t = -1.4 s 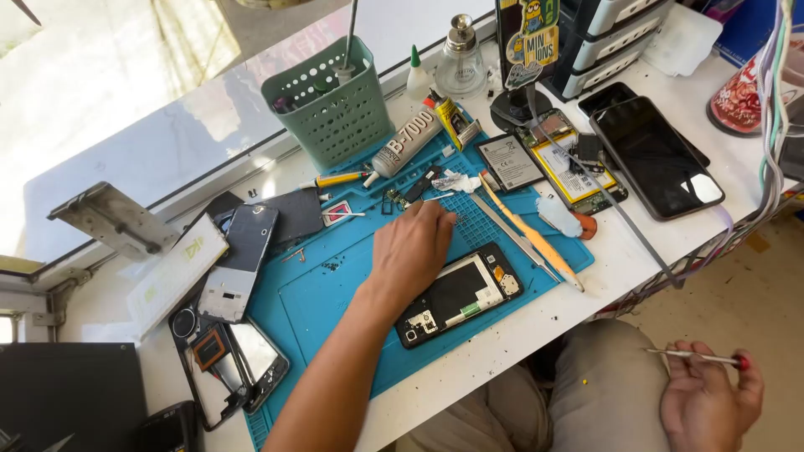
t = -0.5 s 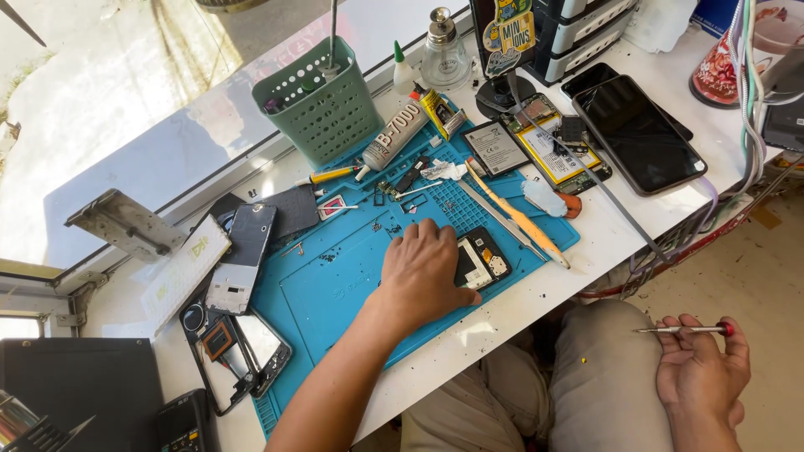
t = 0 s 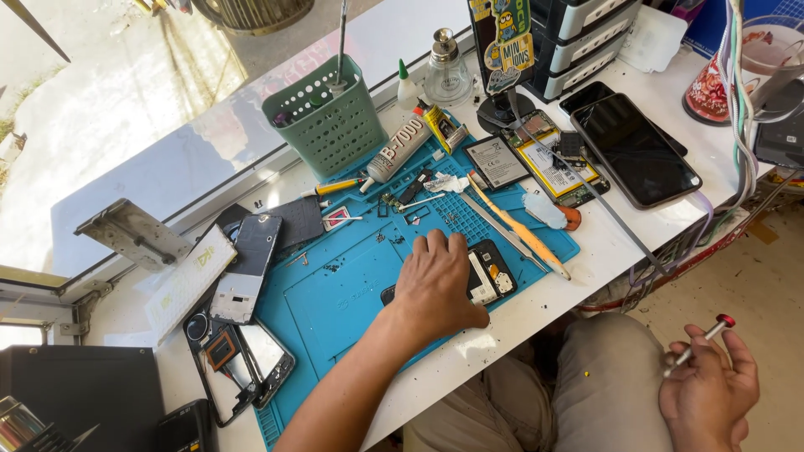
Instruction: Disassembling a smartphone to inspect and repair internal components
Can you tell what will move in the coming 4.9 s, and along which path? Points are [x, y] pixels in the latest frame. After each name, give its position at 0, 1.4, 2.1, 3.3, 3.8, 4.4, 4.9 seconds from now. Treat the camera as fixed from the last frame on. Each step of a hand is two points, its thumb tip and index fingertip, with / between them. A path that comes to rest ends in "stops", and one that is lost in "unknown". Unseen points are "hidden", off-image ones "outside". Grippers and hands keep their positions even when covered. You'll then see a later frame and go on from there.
black smartphone with back cover removed: [455, 286] [435, 252] [459, 282] [464, 255] stops
precision screwdriver with red cap: [697, 347] [543, 249] stops
left hand: [481, 321]/[457, 264] [420, 225]/[471, 211] [444, 229]/[494, 264] [475, 241]/[487, 231] [479, 239]/[486, 224] [478, 236]/[488, 223] [475, 239]/[488, 234]
right hand: [696, 342]/[729, 335] [548, 247]/[540, 233] [495, 278]/[494, 265] [706, 2]/[710, 3] [684, 4]/[685, 8] unknown

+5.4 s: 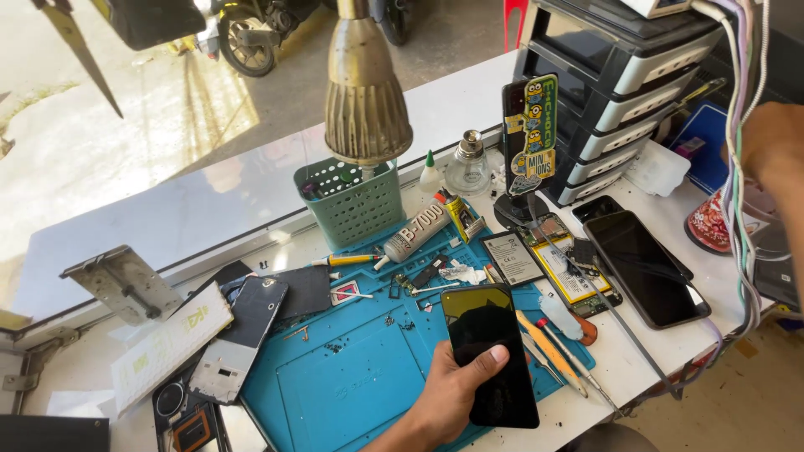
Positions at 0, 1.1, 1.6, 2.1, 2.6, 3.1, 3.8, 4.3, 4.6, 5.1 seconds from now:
black smartphone with back cover removed: [490, 355] [454, 416] [451, 427] [454, 429] [454, 432] [456, 434] [450, 433] outside outside outside
left hand: [505, 343]/[516, 338] [471, 422]/[475, 410] [465, 434]/[472, 426] [467, 436]/[478, 425] [469, 437]/[480, 425] [473, 442]/[484, 425] [463, 439]/[479, 413] outside/[491, 412] outside outside
right hand: [745, 145]/[746, 149] [572, 428]/[566, 419] [504, 427]/[494, 417] [495, 421]/[487, 409] [495, 421]/[488, 407] [492, 426]/[488, 406] [481, 434]/[483, 400] outside/[489, 386] [465, 451]/[478, 385] outside/[464, 392]

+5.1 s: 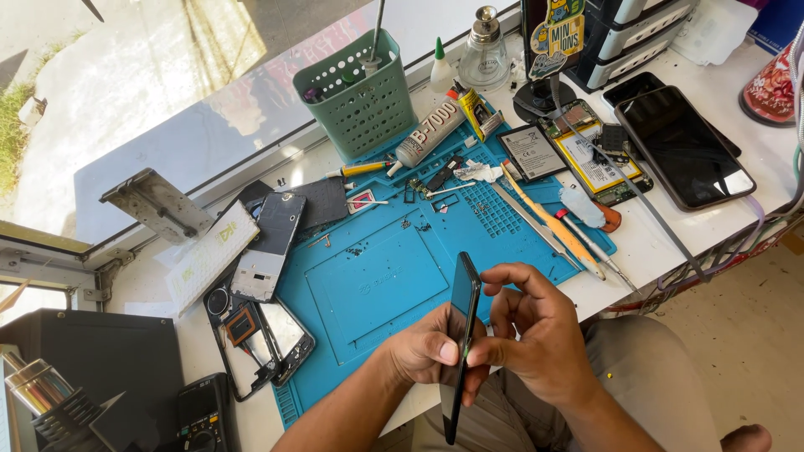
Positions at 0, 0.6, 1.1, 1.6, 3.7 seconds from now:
black smartphone with back cover removed: [460, 345] [479, 345] [507, 317] [473, 289] [463, 299]
left hand: [454, 354]/[477, 361] [482, 350]/[499, 357] [436, 265]/[515, 316] [451, 269]/[466, 261] [454, 269]/[474, 282]
right hand: [468, 354]/[486, 281] [500, 334]/[492, 247] [545, 310]/[526, 243] [452, 348]/[523, 329] outside

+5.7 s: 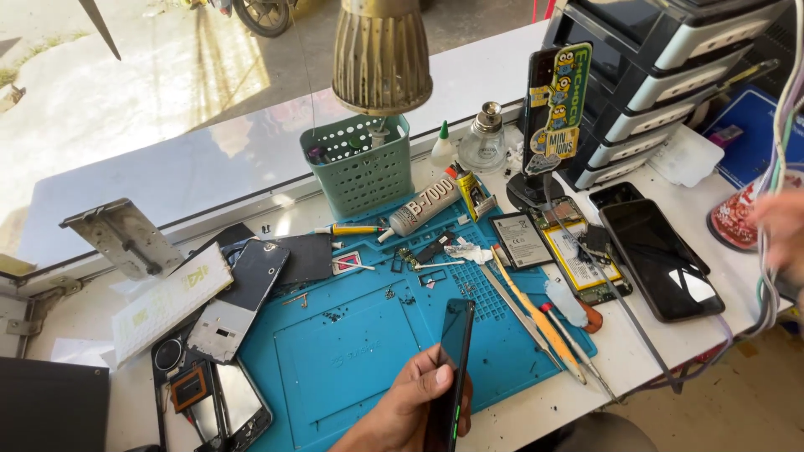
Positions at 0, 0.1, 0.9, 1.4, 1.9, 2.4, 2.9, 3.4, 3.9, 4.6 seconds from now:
black smartphone with back cover removed: [450, 383] [445, 382] [441, 395] [444, 394] [445, 397] [449, 398] [452, 399] [446, 392] [451, 398] [446, 403]
left hand: [455, 365]/[452, 375] [447, 364]/[447, 371] [446, 396]/[450, 368] [454, 399]/[454, 364] [457, 402]/[457, 365] [460, 402]/[459, 364] [466, 399]/[460, 364] [458, 389]/[452, 367] [467, 397]/[466, 363] [457, 407]/[462, 386]

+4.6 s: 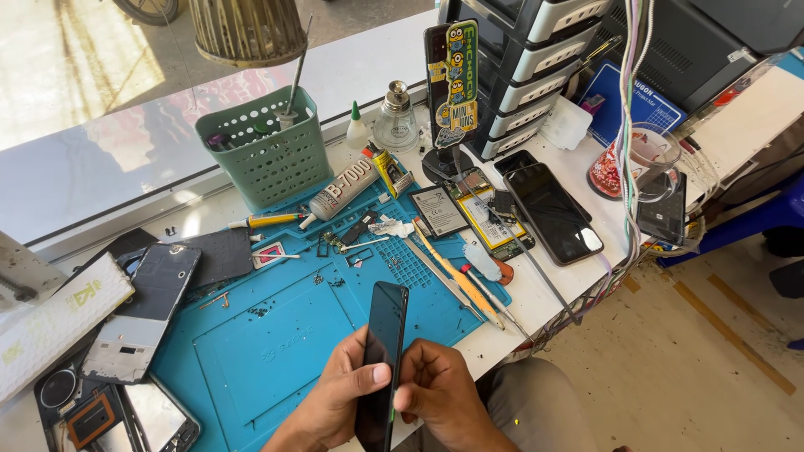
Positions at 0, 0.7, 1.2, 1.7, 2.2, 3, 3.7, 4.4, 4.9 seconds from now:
black smartphone with back cover removed: [382, 367] [386, 384] [376, 366] [363, 346] [363, 322] [369, 328] [375, 334] [365, 328] [370, 330]
orange-handled metal pry blade: [499, 271] [499, 271] [499, 271] [499, 271] [499, 271] [504, 272] [498, 269] [517, 259] [469, 345]
left hand: [391, 366]/[397, 349] [385, 384]/[407, 361] [374, 361]/[392, 346] [365, 344]/[368, 332] [375, 340]/[389, 328] [383, 341]/[392, 315] [390, 343]/[399, 325] [381, 337]/[390, 318] [386, 341]/[390, 332]
right hand: [394, 394]/[410, 385] [381, 417]/[421, 399] [386, 375]/[402, 390] [388, 374]/[394, 381] [396, 374]/[387, 336] [513, 277]/[517, 272] [483, 269]/[506, 280] [512, 267]/[532, 279] [466, 360]/[457, 346]

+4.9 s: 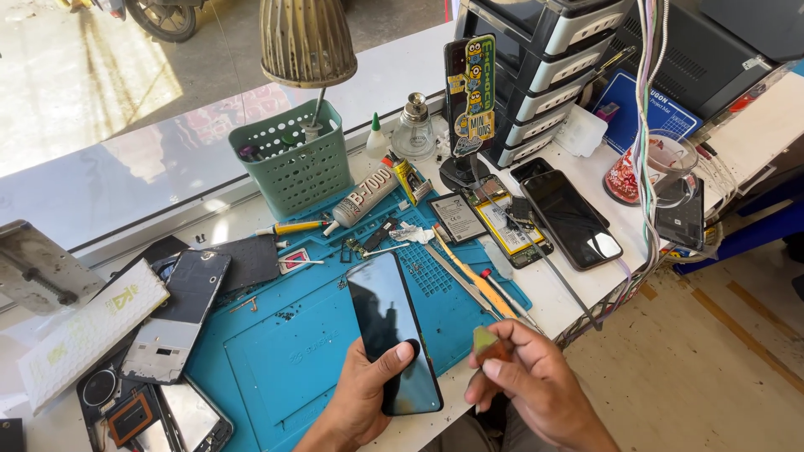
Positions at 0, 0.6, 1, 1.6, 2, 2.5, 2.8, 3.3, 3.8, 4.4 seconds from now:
orange-handled metal pry blade: [490, 348] [478, 392] [471, 395] [468, 399] [462, 400] [454, 385] [453, 376] [452, 369] [449, 366] [462, 371]
left hand: [410, 343]/[413, 335] [404, 344]/[407, 326] [410, 354]/[416, 340] [414, 359]/[414, 343] [415, 359]/[409, 344] [416, 348]/[410, 337] [419, 346]/[418, 336] [416, 341]/[415, 325] [418, 341]/[411, 321] [420, 341]/[395, 364]
right hand: [488, 362]/[479, 349] [472, 385]/[454, 385] [460, 392]/[446, 385] [453, 399]/[439, 390] [451, 400]/[440, 392] [456, 388]/[449, 364] [456, 380]/[450, 360] [453, 373]/[448, 350] [458, 369]/[449, 346] [457, 367]/[451, 348]

